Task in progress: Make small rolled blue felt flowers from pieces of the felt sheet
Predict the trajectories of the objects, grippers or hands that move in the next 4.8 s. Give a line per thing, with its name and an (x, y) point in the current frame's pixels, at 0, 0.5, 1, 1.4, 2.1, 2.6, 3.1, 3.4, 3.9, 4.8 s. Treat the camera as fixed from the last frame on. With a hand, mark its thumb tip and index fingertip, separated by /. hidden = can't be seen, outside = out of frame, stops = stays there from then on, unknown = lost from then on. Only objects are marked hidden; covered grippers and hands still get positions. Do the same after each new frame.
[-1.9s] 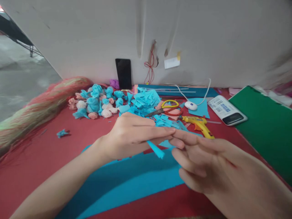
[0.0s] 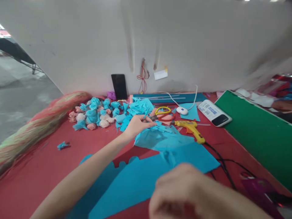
thin wire stem with rolled blue felt bud: (146, 117) (154, 119) hidden hidden hidden hidden (170, 104) (198, 92) (201, 93) (213, 88)
small blue felt scrap: hidden (159, 188) (161, 181) (163, 176) hidden hidden hidden hidden hidden hidden
right hand: (155, 201)/outside (169, 123)/(168, 122) (170, 123)/(169, 127) (179, 117)/(174, 127) (188, 113)/(183, 127) (181, 118)/(175, 127) (164, 131)/(163, 136) (179, 115)/(177, 121) (181, 116)/(180, 120) (188, 111)/(186, 115)

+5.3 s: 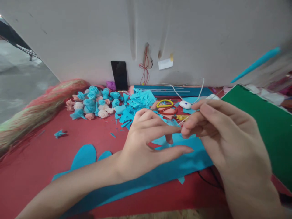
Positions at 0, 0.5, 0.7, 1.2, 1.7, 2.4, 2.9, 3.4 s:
thin wire stem with rolled blue felt bud: (253, 66) (276, 73) (275, 68) (228, 76) (207, 85) (215, 86) (232, 80) (247, 76)
left hand: (196, 152)/(183, 138) (184, 138)/(181, 142) (183, 137)/(181, 140) (180, 140)/(180, 143) (186, 139)/(186, 128) (177, 134)/(174, 141) (180, 137)/(180, 144) (185, 142)/(185, 153)
right hand: (198, 104)/(194, 110) (213, 101)/(210, 103) (219, 98)/(213, 101) (213, 98)/(211, 99) (197, 105)/(196, 106) (192, 108)/(190, 111) (207, 103)/(206, 108) (207, 102)/(204, 109)

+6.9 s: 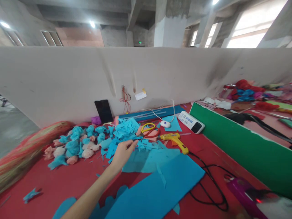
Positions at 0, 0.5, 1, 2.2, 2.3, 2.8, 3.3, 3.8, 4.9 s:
thin wire stem with rolled blue felt bud: hidden hidden (133, 171) (122, 171) (122, 170) (125, 177) (125, 178) (125, 176) (134, 191)
left hand: (139, 143)/(137, 140) (140, 144)/(139, 139) (128, 147)/(132, 157) (127, 183)/(129, 182) (126, 183)/(130, 183) (129, 189)/(129, 195) (124, 184)/(124, 193) (125, 178)/(121, 185) (128, 187)/(133, 186)

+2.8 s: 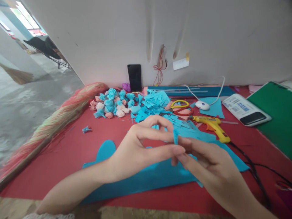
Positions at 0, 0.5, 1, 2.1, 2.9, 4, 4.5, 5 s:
thin wire stem with rolled blue felt bud: (176, 137) (175, 139) (174, 137) (187, 154) (174, 142) (176, 138) (172, 131) (167, 140)
left hand: (183, 150)/(190, 156) (180, 144)/(181, 152) (177, 139)/(172, 144) (180, 148)/(186, 149) (180, 153)/(183, 151) (181, 151)/(180, 155) (173, 136)/(172, 134) (157, 139)/(156, 131)
right hand: (176, 150)/(173, 159) (172, 150)/(170, 159) (182, 142)/(176, 148) (178, 144)/(171, 147) (176, 158)/(174, 156) (178, 154)/(176, 163) (172, 145)/(168, 147) (167, 145)/(165, 148)

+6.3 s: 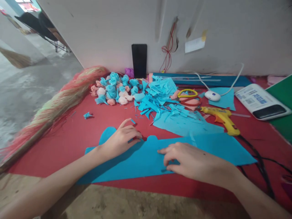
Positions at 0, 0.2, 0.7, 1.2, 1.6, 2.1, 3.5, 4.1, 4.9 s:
thin wire stem with rolled blue felt bud: hidden hidden (167, 148) (220, 143) (205, 137) (199, 134) (207, 135) (204, 132) (207, 133)
rounded blue felt petal: hidden hidden (161, 130) (200, 131) (197, 134) (193, 129) (197, 131) (195, 130) (199, 131)
left hand: (140, 139)/(142, 139) (139, 137)/(143, 138) (158, 131)/(162, 123) (209, 164)/(208, 123) (200, 136)/(209, 147) (193, 137)/(201, 144) (206, 149)/(210, 159) (204, 145)/(206, 153) (202, 144)/(208, 145)
right hand: (171, 165)/(165, 170) (171, 165)/(166, 169) (170, 146)/(166, 151) (198, 144)/(200, 153) (190, 142)/(195, 154) (191, 138)/(197, 151) (200, 145)/(200, 167) (195, 145)/(196, 158) (203, 143)/(208, 156)

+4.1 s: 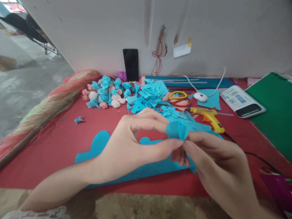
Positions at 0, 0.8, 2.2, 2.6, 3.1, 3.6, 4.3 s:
thin wire stem with rolled blue felt bud: (182, 132) (185, 133) (176, 162) (174, 167) (174, 154) (173, 148) (176, 148)
rounded blue felt petal: (175, 130) (179, 132) (169, 161) (169, 164) (168, 156) (169, 149) (170, 145)
left hand: (182, 144)/(183, 150) (181, 143)/(186, 144) (177, 149)/(182, 151) (167, 158)/(176, 164) (167, 147)/(172, 150) (167, 143)/(169, 146) (170, 149)/(176, 147)
right hand: (176, 144)/(176, 156) (183, 142)/(185, 153) (177, 160)/(184, 174) (171, 158)/(175, 171) (172, 150)/(178, 165) (176, 149)/(184, 167) (177, 151)/(197, 174)

